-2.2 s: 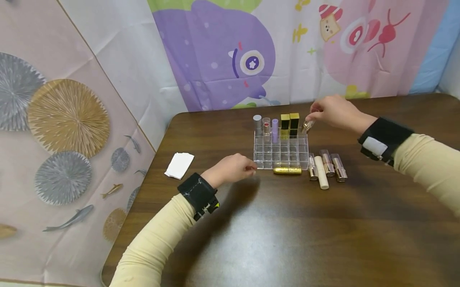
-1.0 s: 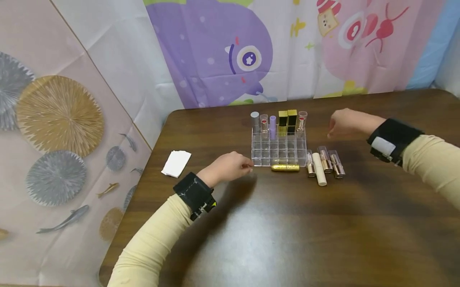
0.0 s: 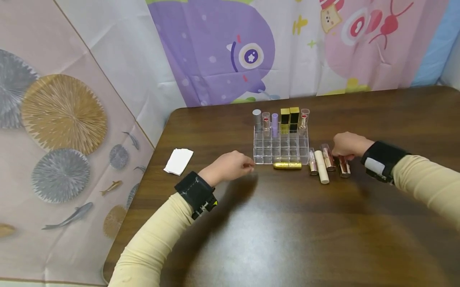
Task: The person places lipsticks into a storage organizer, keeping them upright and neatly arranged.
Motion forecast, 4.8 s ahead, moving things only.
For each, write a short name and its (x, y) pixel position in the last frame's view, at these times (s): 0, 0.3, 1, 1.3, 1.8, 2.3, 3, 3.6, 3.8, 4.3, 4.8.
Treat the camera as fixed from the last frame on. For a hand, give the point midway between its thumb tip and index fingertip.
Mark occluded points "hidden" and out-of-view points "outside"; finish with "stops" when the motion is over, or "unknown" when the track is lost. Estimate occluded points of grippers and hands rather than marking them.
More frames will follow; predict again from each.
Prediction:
clear-capped rose-gold lipstick: hidden hidden (346, 159) (319, 133) (303, 132) (304, 128) stops
clear-capped rose-gold lipstick: (328, 158) (328, 158) (328, 158) (328, 158) (328, 158) (328, 158) (329, 161) (341, 163) (342, 166) (314, 142) (294, 128)

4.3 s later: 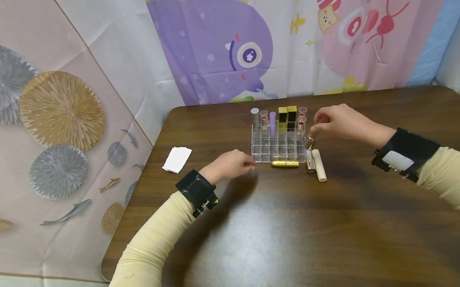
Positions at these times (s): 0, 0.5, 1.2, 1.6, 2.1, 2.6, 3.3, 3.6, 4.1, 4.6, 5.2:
clear-capped rose-gold lipstick: (311, 140) (292, 126) stops
cream lipstick tube: (319, 165) (319, 165) (319, 165) (319, 165) (319, 165) (319, 166) (328, 169) (310, 160) (289, 136) (282, 122) (281, 129)
right hand: (306, 129) (286, 120) (284, 126) (289, 123) (313, 146) (308, 152) (314, 153) (308, 151) (283, 128) (276, 116) (275, 122)

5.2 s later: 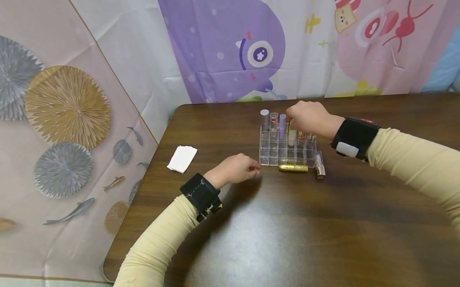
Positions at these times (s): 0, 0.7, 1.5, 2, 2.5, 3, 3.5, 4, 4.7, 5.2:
clear-capped rose-gold lipstick: (320, 165) (320, 165) (324, 168) (331, 174) (326, 168) (322, 159) (292, 133) (283, 128) (284, 131) (283, 132)
right hand: (286, 125) (317, 112) (310, 153) (315, 160) (318, 156) (311, 151) (284, 127) (275, 125) stops

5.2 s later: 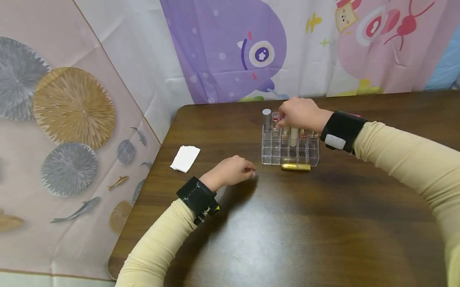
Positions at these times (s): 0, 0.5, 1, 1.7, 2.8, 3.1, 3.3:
shiny gold lipstick tube: (295, 167) (295, 167) (297, 167) (287, 182) (285, 164) (283, 159) (273, 148)
left hand: (252, 171) (257, 172) (262, 173) (275, 178) (275, 165) (270, 159) (265, 148)
right hand: (276, 126) (291, 157) (300, 170) (288, 182) (289, 167) (291, 163) (295, 161)

